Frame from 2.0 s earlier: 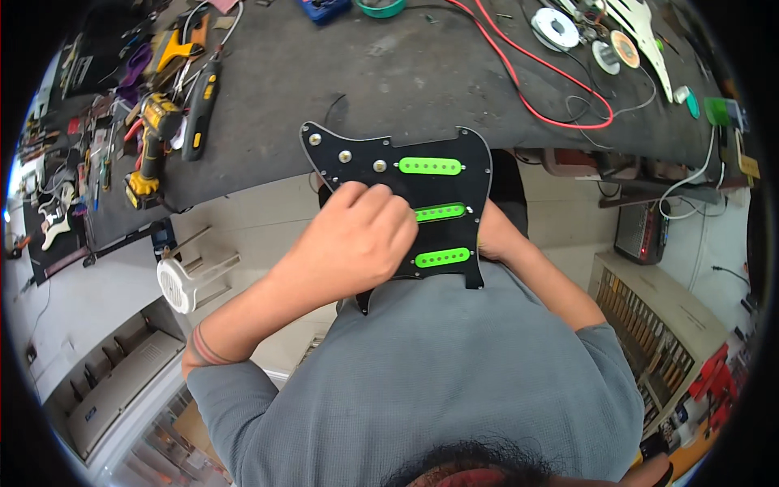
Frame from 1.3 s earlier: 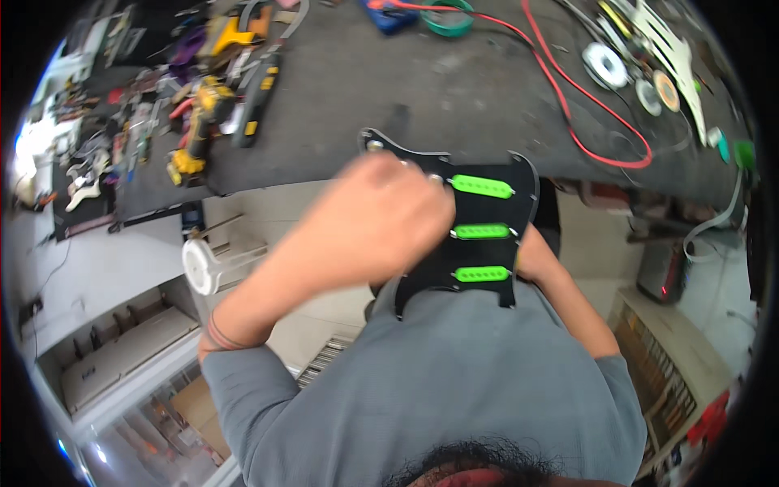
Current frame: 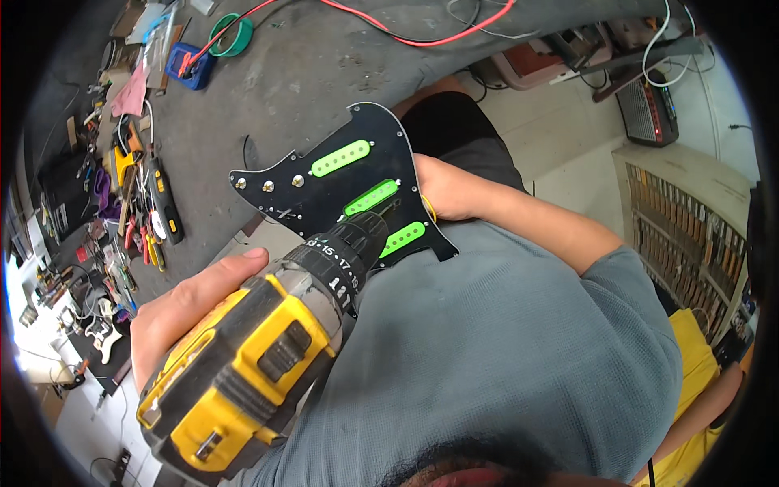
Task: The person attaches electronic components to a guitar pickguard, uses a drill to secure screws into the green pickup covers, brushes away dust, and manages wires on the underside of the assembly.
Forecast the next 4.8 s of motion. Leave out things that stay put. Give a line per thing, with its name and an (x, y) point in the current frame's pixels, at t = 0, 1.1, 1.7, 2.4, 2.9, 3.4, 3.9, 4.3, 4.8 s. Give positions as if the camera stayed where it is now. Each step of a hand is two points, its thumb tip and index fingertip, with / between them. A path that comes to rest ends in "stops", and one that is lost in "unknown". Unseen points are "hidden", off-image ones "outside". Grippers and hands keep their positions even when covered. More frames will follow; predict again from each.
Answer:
black guitar pickguard with green pickups: (346, 190) (354, 184) (357, 177) (441, 239) (391, 254) (386, 249) (384, 247) (383, 249) (365, 274)
yellow and black cordless drill: (256, 353) (243, 296) (242, 300) (306, 241) (468, 158) (469, 159) (470, 140) (467, 142) (480, 150)
left hand: (243, 318)/(229, 255) (280, 275)/(268, 198) (287, 254)/(282, 192) (290, 299)/(320, 200) (339, 292)/(365, 180) (335, 306)/(350, 201) (330, 295)/(337, 190) (325, 305)/(324, 200) (320, 310)/(314, 207)
right hand: (381, 213)/(361, 176) (377, 216)/(358, 195) (378, 214)/(361, 202) (388, 199)/(374, 190) (408, 195)/(390, 184) (414, 195)/(397, 180) (416, 194)/(398, 175) (416, 196)/(399, 174) (409, 198)/(390, 173)

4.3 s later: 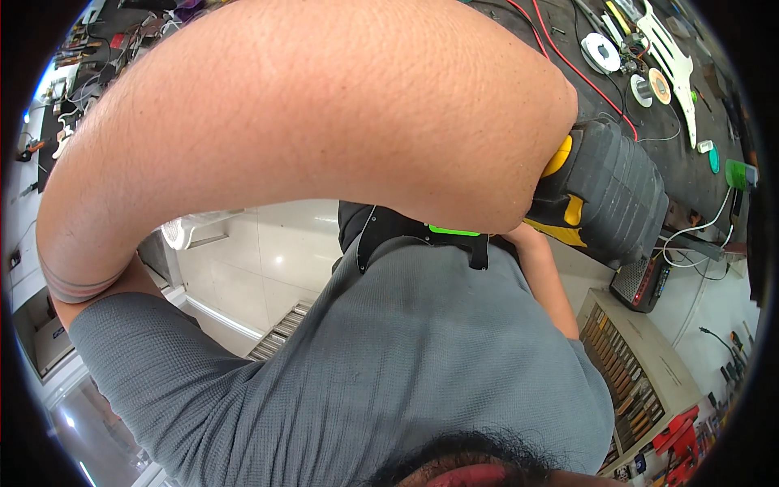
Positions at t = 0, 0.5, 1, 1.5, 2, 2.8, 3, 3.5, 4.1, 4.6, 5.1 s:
black guitar pickguard with green pickups: (414, 228) (383, 237) (431, 164) (428, 165) (423, 166) (427, 165) stops
yellow and black cordless drill: (599, 195) (597, 205) (341, 176) (287, 208) (286, 213) (298, 216) (301, 215) (284, 216) (308, 223) (322, 222) (328, 220)
left hand: (440, 225)/(491, 153) (421, 227)/(475, 151) (373, 158)/(381, 115) (316, 173)/(322, 133) (316, 199)/(338, 140) (326, 182)/(331, 134) (339, 199)/(319, 127) (321, 186)/(310, 125) (334, 198)/(346, 136) (359, 201)/(351, 137) (363, 210)/(357, 140)
right hand: (473, 206)/(469, 181) (468, 204)/(463, 176) (450, 196)/(448, 165) (446, 196)/(441, 173) (442, 205)/(440, 168) (442, 203)/(442, 168) (443, 206)/(442, 170) (444, 205)/(442, 167) (445, 202)/(443, 167) (444, 201)/(441, 167) (448, 197)/(441, 171)

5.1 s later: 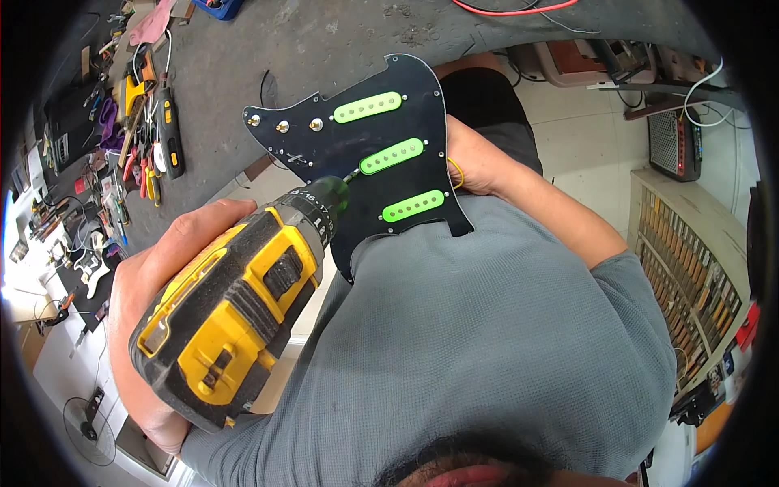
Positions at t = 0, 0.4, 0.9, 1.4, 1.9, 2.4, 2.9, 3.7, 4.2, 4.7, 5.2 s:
black guitar pickguard with green pickups: (369, 147) (369, 147) (368, 148) (369, 148) (367, 148) (368, 147) (370, 141) (377, 132) (374, 131) (396, 116) (396, 116)
yellow and black cordless drill: (237, 307) (240, 302) (241, 297) (240, 292) (237, 291) (235, 288) (222, 306) (283, 258) (291, 256) (329, 246) (323, 240)
left hand: (255, 286)/(235, 213) (261, 285)/(240, 211) (262, 278)/(244, 205) (265, 282)/(247, 205) (263, 280)/(245, 206) (256, 275)/(243, 204) (223, 244)/(216, 185) (296, 207)/(294, 148) (304, 214)/(296, 145) (336, 202)/(365, 109) (335, 203)/(361, 117)
right hand: (400, 172)/(388, 143) (399, 178)/(388, 134) (400, 170)/(388, 149) (398, 180)/(389, 130) (398, 169)/(385, 145) (397, 176)/(386, 130) (423, 144)/(405, 118) (441, 145)/(433, 140) stops

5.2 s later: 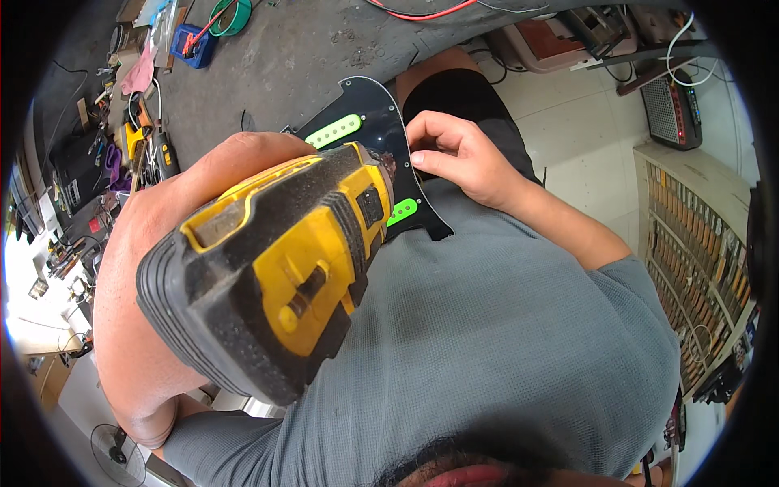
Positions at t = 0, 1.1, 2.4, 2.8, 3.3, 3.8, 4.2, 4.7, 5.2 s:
black guitar pickguard with green pickups: (365, 134) (345, 170) (329, 126) (284, 179) (238, 184) (157, 305) (159, 303) (156, 345) (147, 329)
yellow and black cordless drill: (274, 262) (110, 318) (146, 212) (148, 255) stops
left hand: (296, 227)/(306, 150) (128, 310)/(122, 287) (157, 222)/(135, 220) (206, 227)/(208, 191) (227, 242)/(217, 223) (177, 310)/(165, 300) (170, 312)/(172, 295) (171, 351)/(163, 332) (169, 337)/(158, 321)
right hand: (412, 158)/(403, 154) (382, 126)/(376, 145) (414, 62)/(386, 80) (326, 93)/(322, 122) (285, 62)/(255, 76) (475, 121)/(468, 86) (405, 145)/(375, 131) (263, 183)/(243, 152) (304, 221)/(283, 196)

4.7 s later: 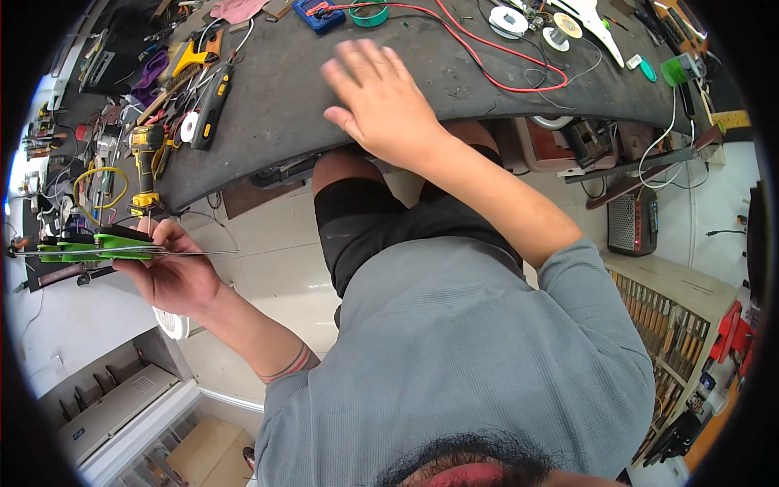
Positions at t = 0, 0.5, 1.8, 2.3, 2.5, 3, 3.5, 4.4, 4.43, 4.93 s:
black guitar pickguard with green pickups: (103, 247) (104, 222) (293, 140) (326, 118) (319, 109) (345, 105) (322, 95) (364, 98) (364, 96) (354, 104)
blue pickup wire: hidden hidden (300, 125) hidden hidden hidden hidden (397, 73) stops
left hand: (116, 267)/(121, 238) (121, 251)/(123, 222) (276, 166)/(274, 143) (295, 144)/(304, 120) (288, 143)/(293, 114) (302, 142)/(321, 116) (292, 143)/(306, 116) (344, 147)/(356, 126) (343, 149)/(356, 127) (374, 231)/(356, 177)
right hand: (321, 149)/(321, 113) (322, 212)/(313, 181) (399, 138)/(377, 151) (383, 150)/(372, 144) (362, 151)/(355, 151) (405, 140)/(391, 137) (395, 139)/(385, 131) (468, 128)/(450, 123) (477, 130)/(459, 124) (506, 329)/(510, 329)

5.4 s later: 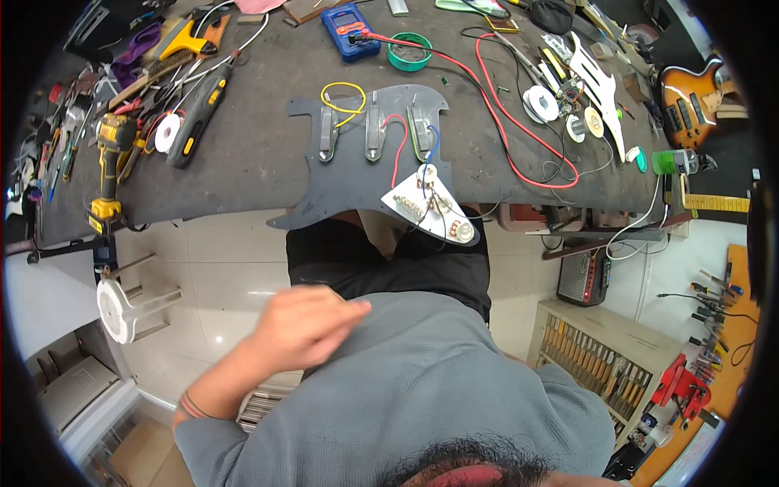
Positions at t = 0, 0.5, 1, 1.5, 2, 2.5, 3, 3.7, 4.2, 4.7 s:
blue pickup wire: (435, 146) (435, 146) (435, 146) (435, 146) (435, 146) (435, 146) (445, 157) (460, 145) (453, 152) (453, 152)
right hand: (461, 311)/(464, 308) (457, 304)/(459, 299) (448, 307)/(450, 300) (468, 298)/(468, 286) (532, 244)/(527, 233) (482, 173)/(471, 151) (454, 158)/(448, 148) (485, 178)/(486, 172) (498, 202)/(493, 182) (508, 323)/(488, 306)

